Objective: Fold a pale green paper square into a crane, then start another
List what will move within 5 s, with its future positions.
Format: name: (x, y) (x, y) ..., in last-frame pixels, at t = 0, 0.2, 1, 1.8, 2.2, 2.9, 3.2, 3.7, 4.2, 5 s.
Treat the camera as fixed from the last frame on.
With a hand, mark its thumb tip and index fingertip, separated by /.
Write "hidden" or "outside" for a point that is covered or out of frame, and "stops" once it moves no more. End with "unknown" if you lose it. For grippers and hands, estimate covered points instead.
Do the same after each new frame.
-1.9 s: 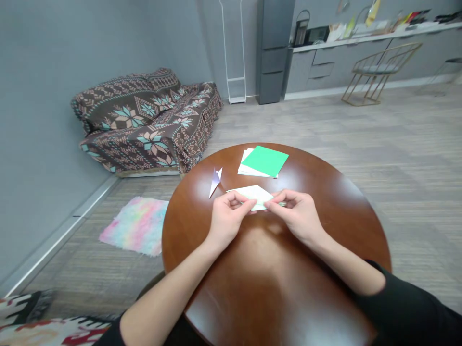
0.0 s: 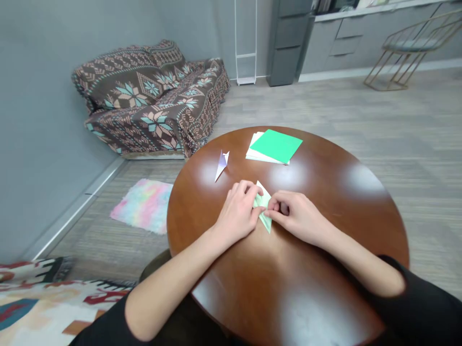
pale green folded origami paper: (263, 205) (264, 205) (264, 207) (264, 207) (261, 205) (272, 228) (273, 214) stops
left hand: (261, 206)/(263, 199) (262, 207)/(263, 210) (260, 211)/(267, 210) (266, 214)/(268, 210) (263, 213)/(257, 209) (268, 221)/(274, 216) (271, 208)/(272, 201) (271, 213)/(276, 202) stops
right hand: (267, 212)/(271, 215) (263, 214)/(273, 217) (267, 213)/(272, 216) (272, 214)/(273, 215) (266, 219)/(271, 215) (273, 205)/(275, 208) (279, 205)/(279, 204) (277, 215)/(274, 207) (279, 214)/(273, 211) (278, 216)/(276, 222)

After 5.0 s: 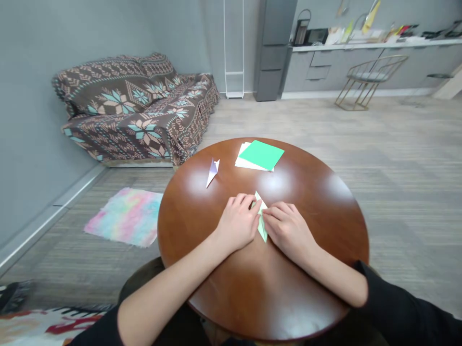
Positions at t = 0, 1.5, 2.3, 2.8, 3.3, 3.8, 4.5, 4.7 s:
pale green folded origami paper: (261, 217) (261, 217) (258, 223) (259, 222) (260, 223) (261, 222) (270, 224) (270, 225)
left hand: (258, 215)/(263, 203) (258, 213)/(261, 204) (255, 219)/(262, 210) (257, 222)/(263, 212) (263, 225)/(262, 216) (264, 228)/(263, 216) (259, 217)/(261, 216) (256, 214)/(259, 209)
right hand: (264, 218)/(262, 223) (263, 218)/(266, 228) (262, 199)/(264, 202) (261, 199)/(263, 201) (261, 198)/(262, 201) (261, 191)/(262, 195) (262, 203)/(261, 206) (263, 203)/(261, 207)

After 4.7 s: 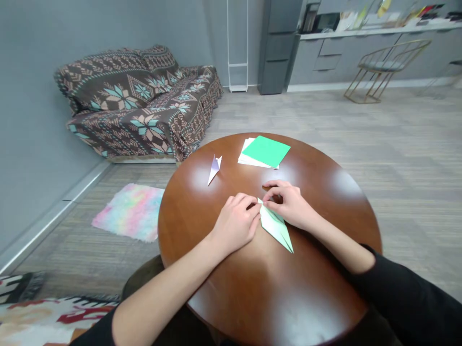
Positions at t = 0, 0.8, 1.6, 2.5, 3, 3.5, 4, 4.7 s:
left hand: (260, 214)/(263, 208) (258, 215)/(264, 205) (258, 212)/(260, 202) (269, 214)/(266, 212) (266, 214)/(267, 211) (271, 221)/(271, 207) (270, 216)/(271, 204) (269, 216)/(271, 206)
right hand: (267, 202)/(265, 206) (266, 204)/(269, 207) (267, 205)/(271, 209) (272, 206)/(273, 210) (275, 210)/(276, 213) (274, 211)/(276, 215) (273, 213)/(276, 217) (280, 221)/(284, 226)

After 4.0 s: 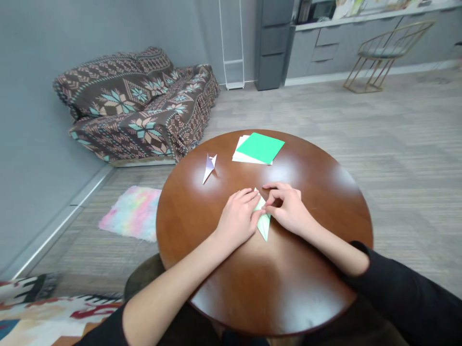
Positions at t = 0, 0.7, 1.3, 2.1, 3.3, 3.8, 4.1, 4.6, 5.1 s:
pale green folded origami paper: (263, 215) (263, 215) (257, 221) (254, 208) (260, 203) (261, 203) (261, 203) (263, 205) (264, 205)
left hand: (262, 211)/(263, 200) (261, 211)/(264, 201) (260, 218)/(270, 209) (260, 231)/(263, 214) (253, 226)/(266, 215) stops
right hand: (265, 208)/(268, 212) (273, 215)/(276, 220) (268, 204)/(270, 201) (274, 205)/(271, 206) (274, 209)/(276, 213) (282, 213)/(287, 216) (287, 214)/(293, 216) (275, 211)/(277, 214) (276, 211)/(279, 215)

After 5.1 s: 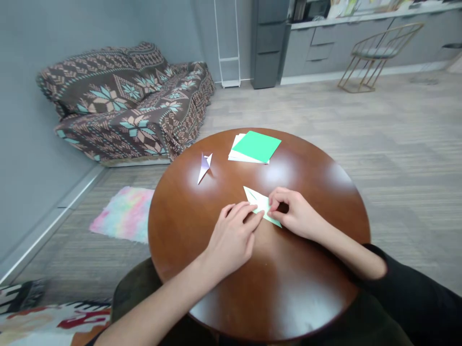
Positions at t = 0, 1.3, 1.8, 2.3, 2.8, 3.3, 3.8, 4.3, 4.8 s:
pale green folded origami paper: (261, 206) (261, 209) (260, 214) (255, 216) (258, 205) (255, 194) (252, 201) (249, 206) (251, 226)
left hand: (249, 230)/(266, 215) (259, 221)/(261, 215) (257, 223)/(261, 214) (247, 211)/(253, 212) (241, 201)/(233, 186) (250, 201)/(252, 189) (256, 204)/(258, 198) (247, 197)/(247, 202) (258, 209)/(246, 202)
right hand: (273, 212)/(277, 216) (272, 201)/(275, 205) (265, 198)/(266, 200) (262, 227)/(255, 216) (258, 215)/(262, 205) (258, 206)/(263, 203) (253, 204)/(255, 199) (247, 206)/(256, 214) (251, 203)/(255, 207)

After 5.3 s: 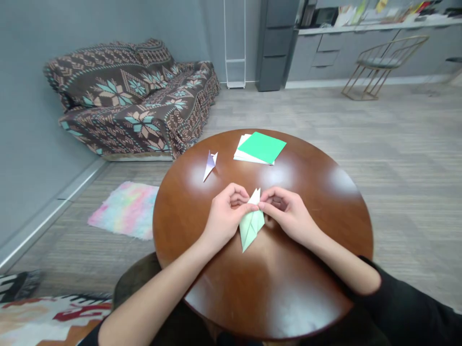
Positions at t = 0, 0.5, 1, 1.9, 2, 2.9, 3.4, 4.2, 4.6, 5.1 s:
pale green folded origami paper: (252, 221) (259, 226) (254, 229) (256, 206) (252, 196) (260, 202) (260, 206) stops
left hand: (260, 205)/(248, 202) (264, 204)/(258, 205) (259, 202)/(256, 205) (254, 201)/(247, 191) (248, 197)/(230, 175) (257, 210)/(254, 204) (259, 214)/(254, 213) (258, 212)/(252, 213) (258, 210)/(251, 212) (257, 208)/(246, 203)
right hand: (257, 204)/(261, 205) (260, 206)/(262, 210) (255, 209)/(259, 216) (259, 200)/(260, 192) (260, 200)/(263, 192) (263, 216)/(263, 204) (265, 216)/(263, 218) (268, 217)/(267, 218) (267, 212)/(266, 218) (264, 213)/(269, 218)

